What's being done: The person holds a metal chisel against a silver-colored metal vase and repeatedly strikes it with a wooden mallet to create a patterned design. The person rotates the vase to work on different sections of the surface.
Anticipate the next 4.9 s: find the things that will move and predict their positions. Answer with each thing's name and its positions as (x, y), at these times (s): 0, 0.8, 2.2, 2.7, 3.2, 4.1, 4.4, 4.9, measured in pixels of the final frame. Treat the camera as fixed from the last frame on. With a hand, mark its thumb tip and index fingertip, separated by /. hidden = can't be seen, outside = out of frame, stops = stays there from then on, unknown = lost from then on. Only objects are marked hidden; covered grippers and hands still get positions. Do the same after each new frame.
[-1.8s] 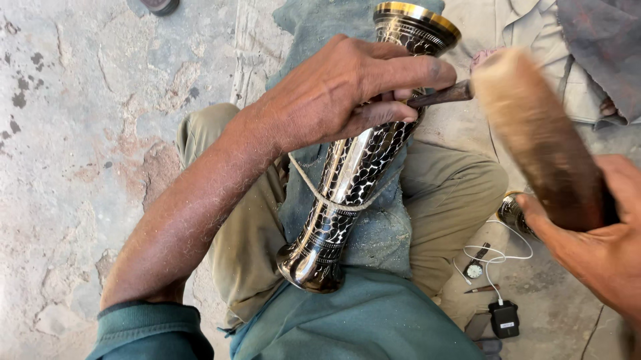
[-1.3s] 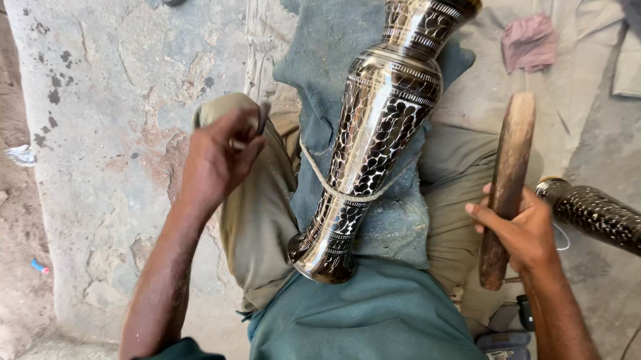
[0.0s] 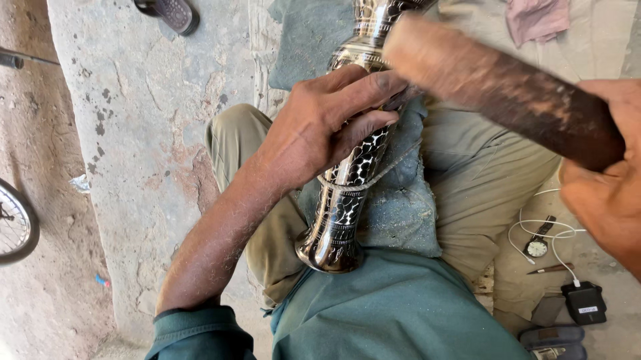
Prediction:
metal chisel: (399, 100) (410, 90) (409, 91) (409, 87) (407, 87) (409, 78) (407, 81) (401, 68)
wooden stick mallet: (511, 95) (503, 71) (629, 94) (640, 130) (564, 90) (626, 74) (552, 78) (504, 105)
left hand: (396, 121)/(404, 77) (396, 120)/(408, 76) (397, 117)/(411, 69) (398, 113)/(408, 70) (396, 111)/(405, 70) (396, 109)/(406, 58) (397, 109)/(406, 66) (401, 97)/(403, 51)
right hand: (556, 150)/(573, 122) (539, 134)/(548, 92) (618, 134)/(602, 124) (599, 143)/(604, 129) (601, 145)/(613, 131) (561, 138)/(570, 131) (584, 146)/(592, 125) (549, 168)/(547, 119)

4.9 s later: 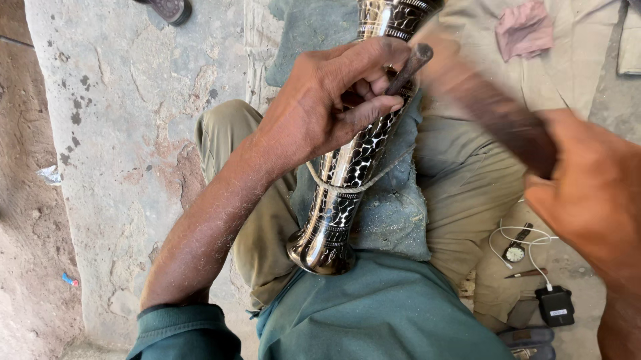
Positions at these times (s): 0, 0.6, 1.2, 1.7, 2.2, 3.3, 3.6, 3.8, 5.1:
metal chisel: (406, 73) (405, 93) (411, 90) (417, 85) (415, 86) (418, 74) (417, 78) (422, 75) (417, 75)
wooden stick mallet: (496, 115) (512, 90) (501, 81) (613, 74) (537, 99) (626, 78) (579, 73) (581, 79) outside
left hand: (403, 101)/(410, 56) (401, 114)/(411, 71) (403, 114)/(412, 68) (400, 113)/(413, 70) (401, 111)/(412, 65) (405, 105)/(416, 54) stops
right hand: (535, 177)/(536, 131) (576, 141)/(581, 104) (537, 119)/(552, 83) (546, 130)/(567, 95) (564, 146)/(573, 129) (558, 135)/(560, 120) (582, 120)/(587, 117) (587, 117)/(594, 111) (591, 116)/(589, 135)

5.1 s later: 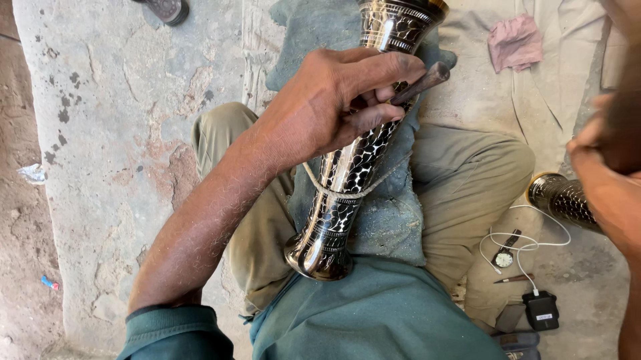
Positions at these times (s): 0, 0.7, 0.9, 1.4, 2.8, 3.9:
metal chisel: (419, 86) (419, 88) (415, 89) (416, 80) (415, 85) (289, 202)
wooden stick mallet: (626, 95) (546, 103) (632, 154) (573, 73) (579, 80) (424, 183)
left hand: (406, 116)/(415, 69) (403, 116)/(419, 67) (397, 116)/(412, 73) (398, 110)/(412, 63) (399, 114)/(412, 70) (303, 214)/(291, 194)
right hand: (578, 129)/(576, 147) (580, 151)/(587, 140) (592, 153)/(594, 159) (589, 144)/(597, 134) (548, 141)/(567, 124) (379, 248)/(381, 208)

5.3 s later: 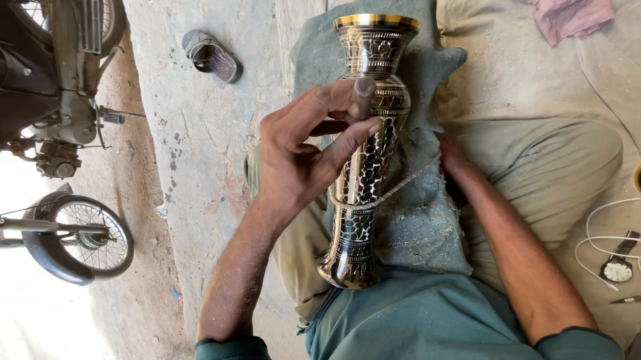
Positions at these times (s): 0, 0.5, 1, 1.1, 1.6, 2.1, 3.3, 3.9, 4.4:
metal chisel: (363, 102) (336, 135) hidden hidden hidden (363, 106) (317, 122) (398, 131) (398, 127)
wooden stick mallet: hidden (512, 123) (439, 134) (410, 135) (373, 97) (456, 51) (523, 199) (609, 166) (527, 133)
left hand: (372, 131)/(363, 86) (365, 129)/(343, 120) (363, 135)/(338, 130) (365, 140)/(337, 134) (368, 121)/(349, 109) (384, 118)/(366, 100) (340, 143)/(334, 124) (398, 148)/(403, 108) (394, 148)/(396, 106)
right hand: (396, 107)/(387, 99) (472, 126)/(485, 110) (596, 136)/(565, 80) (558, 126)/(520, 75) (522, 94)/(521, 75) (577, 119)/(567, 45) (482, 237)/(493, 208) (526, 235)/(550, 213) (570, 214)/(580, 202)

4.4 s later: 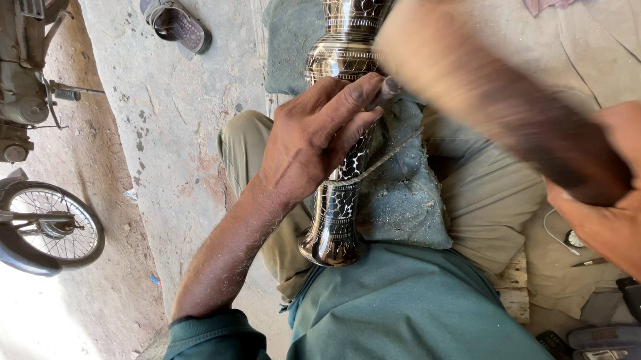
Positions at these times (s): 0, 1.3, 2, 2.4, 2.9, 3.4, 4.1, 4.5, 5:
metal chisel: (381, 95) (390, 96) (397, 96) (401, 98) (353, 147) (295, 193) (291, 158) (341, 66) (369, 76)
wooden stick mallet: (506, 105) (507, 110) (616, 148) (587, 109) (523, 171) (501, 200) (470, 240) (478, 196) outside
left hand: (377, 118)/(379, 72) (383, 118)/(394, 72) (380, 120)/(395, 75) (386, 121)/(403, 75) (338, 165)/(342, 138) (315, 198)/(299, 182) (309, 173)/(292, 147) (350, 97)/(334, 50) (367, 105)/(361, 62)
right hand: (543, 184)/(553, 173) (538, 175)/(566, 160) (573, 167)/(582, 157) (525, 194)/(549, 171) (500, 201)/(527, 180) (363, 247)/(370, 191) (450, 196)/(449, 155) (455, 211)/(468, 144) outside

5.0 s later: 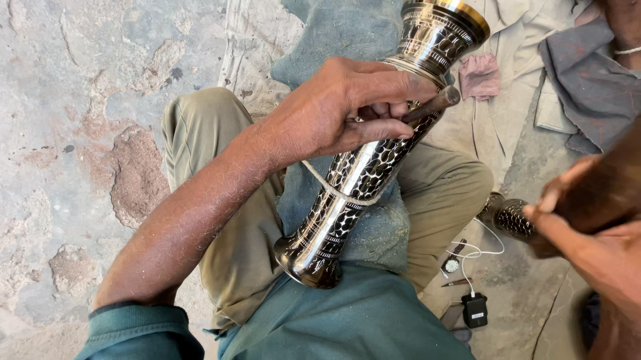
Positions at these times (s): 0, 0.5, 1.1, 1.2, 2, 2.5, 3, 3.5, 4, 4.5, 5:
metal chisel: (429, 108) (430, 114) (436, 118) (436, 118) (427, 108) (371, 61) (422, 91) (464, 120) (460, 117) stops
wooden stick mallet: (606, 185) (618, 129) (608, 177) (548, 146) (570, 143) (505, 281) (488, 269) (504, 225) (466, 183) (502, 176) (485, 178)
left hand: (411, 132)/(430, 93) (411, 135)/(433, 95) (411, 141)/(445, 100) (410, 142)/(445, 101) (419, 129)/(449, 85) (378, 105)/(382, 60) (415, 121)/(434, 83) (435, 132)/(476, 101) (433, 133)/(475, 98) (432, 129)/(473, 97) (437, 128)/(476, 97)
right hand: (540, 215)/(568, 189) (576, 190)/(576, 184) (573, 185)/(574, 174) (570, 185)/(573, 175) (539, 199)/(557, 183) (397, 236)/(423, 235) (389, 236)/(410, 229) (463, 228)/(485, 205) (452, 231)/(471, 218) (450, 228)/(472, 212) (458, 219)/(476, 201)

